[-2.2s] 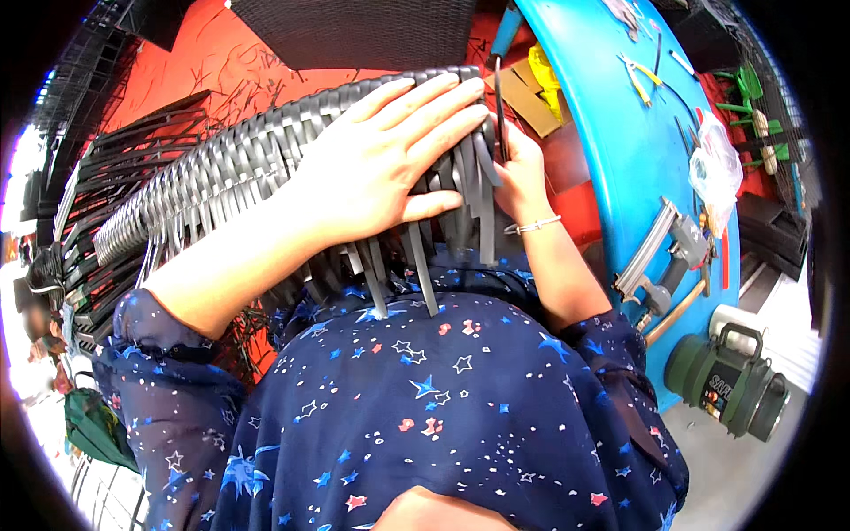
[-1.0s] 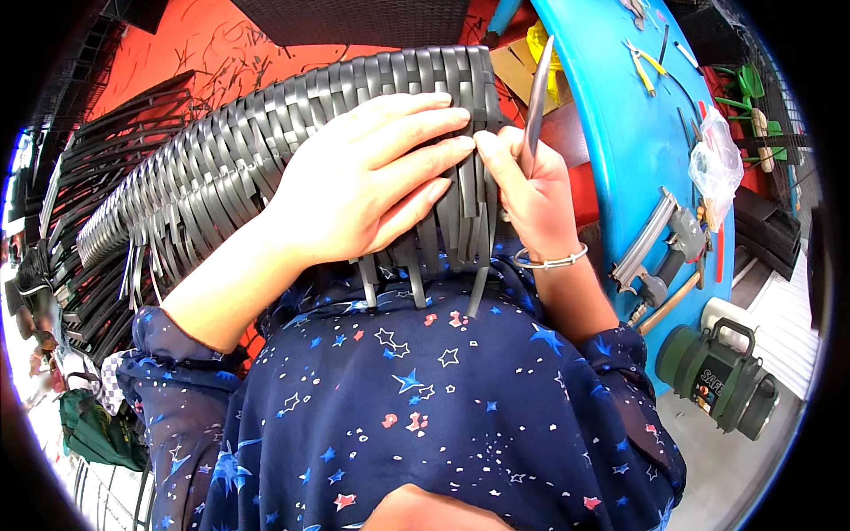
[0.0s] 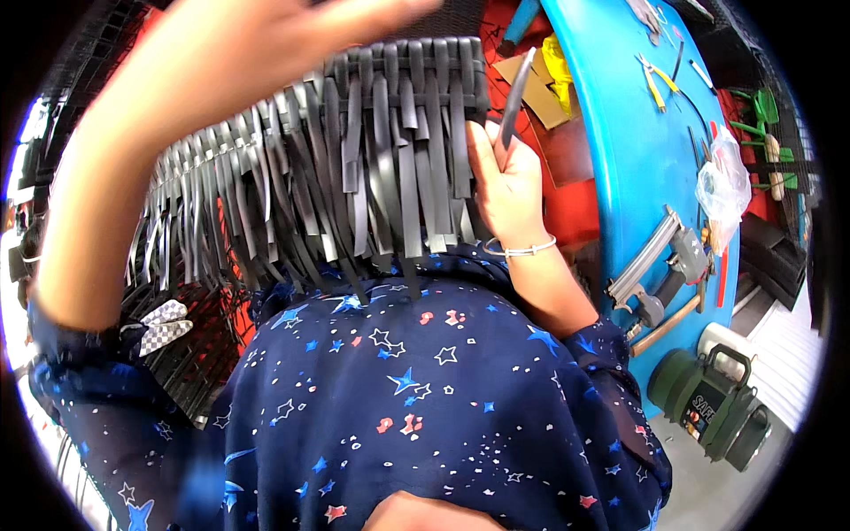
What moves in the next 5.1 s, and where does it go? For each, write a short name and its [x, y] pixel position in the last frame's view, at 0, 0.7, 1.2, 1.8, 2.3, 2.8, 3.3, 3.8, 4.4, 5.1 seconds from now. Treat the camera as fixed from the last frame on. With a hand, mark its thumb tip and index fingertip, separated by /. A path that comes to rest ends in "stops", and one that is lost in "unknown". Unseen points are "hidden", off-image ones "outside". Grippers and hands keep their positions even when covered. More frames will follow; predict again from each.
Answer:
dark woven rattan panel with loose strips: [286, 139] [245, 108] [245, 105] [251, 101] [250, 101] [249, 101] [253, 181] [243, 124] [261, 144] [301, 155]
pointed metal weaving tool: [515, 100] [558, 130] [592, 124] [608, 103] [564, 86] [534, 75] [535, 79] [553, 77] [542, 79] [529, 76]
left hand: [438, 9]/outside [457, 113]/[444, 20] [454, 109]/[440, 14] [463, 117]/[470, 22] [458, 117]/[468, 23] [456, 128]/[474, 24] [401, 143]/[439, 19] [387, 171]/[432, 102] [393, 221]/[431, 151] [414, 38]/outside
right hand: [462, 133]/[456, 156] [486, 142]/[479, 162] [517, 137]/[505, 167] [558, 118]/[556, 166] [518, 118]/[502, 115] [467, 107]/[489, 111] [461, 107]/[482, 109] [479, 95]/[498, 91] [463, 113]/[499, 86] [441, 113]/[490, 68]

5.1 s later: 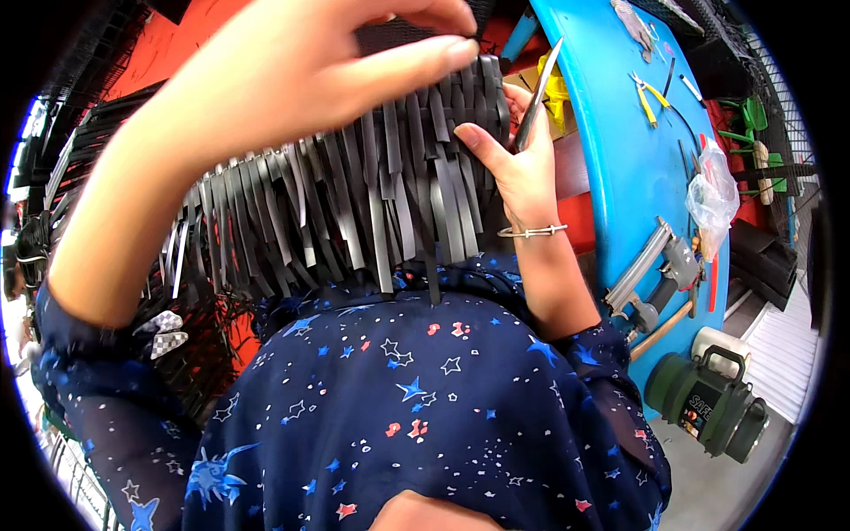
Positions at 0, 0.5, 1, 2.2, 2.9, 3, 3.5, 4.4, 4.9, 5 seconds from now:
dark woven rattan panel with loose strips: [312, 166] [322, 165] [320, 143] [315, 134] [331, 127] [330, 121] [320, 126] [292, 167] [267, 187] [269, 185]
pointed metal weaving tool: [537, 96] [541, 103] [562, 62] [531, 56] [499, 60] [491, 62] [504, 46] [515, 53] [523, 71] [527, 72]
left hand: [443, 59]/[459, 19] [466, 116]/[489, 41] [459, 91]/[483, 29] [455, 76]/[483, 19] [436, 73]/[474, 16] [435, 69]/[470, 5] [436, 68]/[468, 3] [424, 110]/[453, 26] [314, 133]/[320, 84] [318, 126]/[318, 84]
right hand: [453, 130]/[498, 86] [475, 136]/[490, 118] [513, 88]/[503, 102] [512, 84]/[510, 66] [490, 76]/[500, 52] [481, 76]/[492, 48] [487, 63]/[493, 43] [474, 101]/[497, 54] [485, 117]/[496, 66] [491, 119]/[501, 67]

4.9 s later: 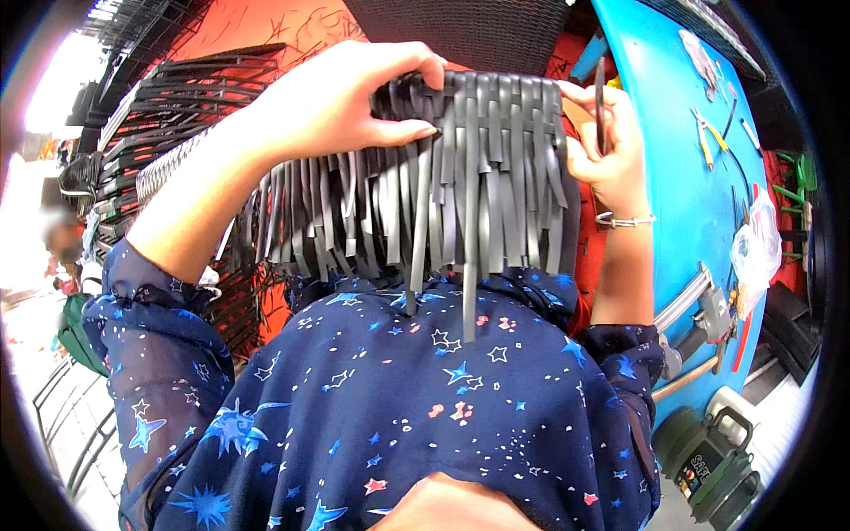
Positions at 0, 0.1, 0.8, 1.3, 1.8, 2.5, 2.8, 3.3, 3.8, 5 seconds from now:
dark woven rattan panel with loose strips: [359, 166] [360, 164] [357, 162] [346, 143] [340, 141] [353, 142] [373, 128] [375, 98] [381, 92] [366, 56]
pointed metal weaving tool: [600, 106] [604, 108] [590, 115] [607, 120] [605, 119] [614, 127] [593, 113] [594, 110] [598, 105] [616, 83]
left hand: [413, 126]/[425, 84] [417, 121]/[423, 84] [406, 128]/[421, 82] [300, 140]/[319, 92] [269, 145]/[281, 101] [283, 133]/[292, 99] [335, 102]/[359, 35] [558, 147]/[556, 66] [560, 163]/[579, 81] [560, 115]/[575, 43]
right hand: [562, 142]/[578, 97] [567, 145]/[582, 99] [569, 150]/[581, 96] [585, 155]/[590, 98] [588, 158]/[590, 101] [584, 149]/[597, 102] [568, 148]/[584, 105] [567, 144]/[587, 97] [570, 140]/[587, 96] [577, 99]/[579, 74]

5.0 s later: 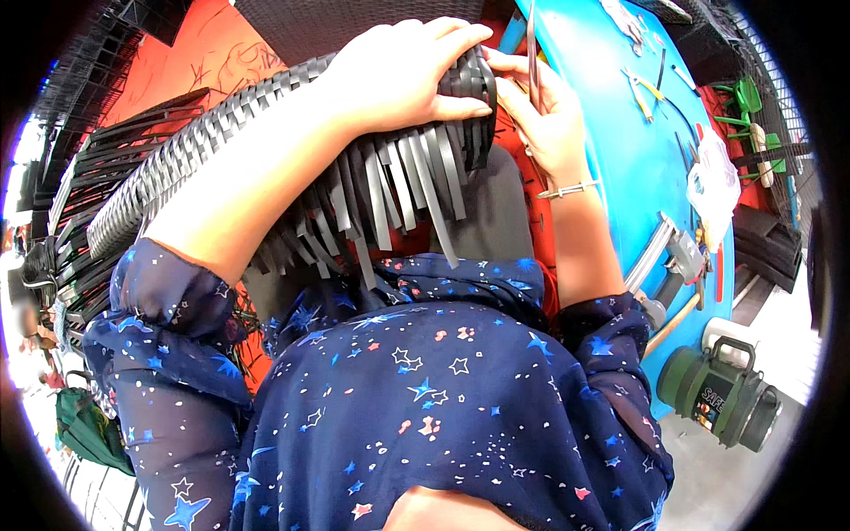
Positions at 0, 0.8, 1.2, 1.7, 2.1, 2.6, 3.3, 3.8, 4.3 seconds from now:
dark woven rattan panel with loose strips: [272, 96] [272, 121] [277, 142] [285, 161] [274, 168] [267, 161] [272, 151] [271, 151] [277, 145]
pointed metal weaving tool: [534, 60] [516, 78] [523, 91] [536, 97] [547, 107] [550, 111] [552, 111] [553, 112] hidden
left hand: [480, 107]/[483, 29] [473, 125]/[491, 41] [480, 147]/[471, 48] [458, 247]/[443, 157] [462, 242]/[451, 159] [463, 237]/[453, 159] unknown
right hand: [496, 86]/[493, 60] [470, 114]/[472, 131] [468, 119]/[472, 131] [478, 130]/[478, 123] [496, 128]/[490, 118] [499, 127]/[489, 119] [505, 122]/[490, 116] [505, 123]/[490, 116] [512, 149]/[494, 134]

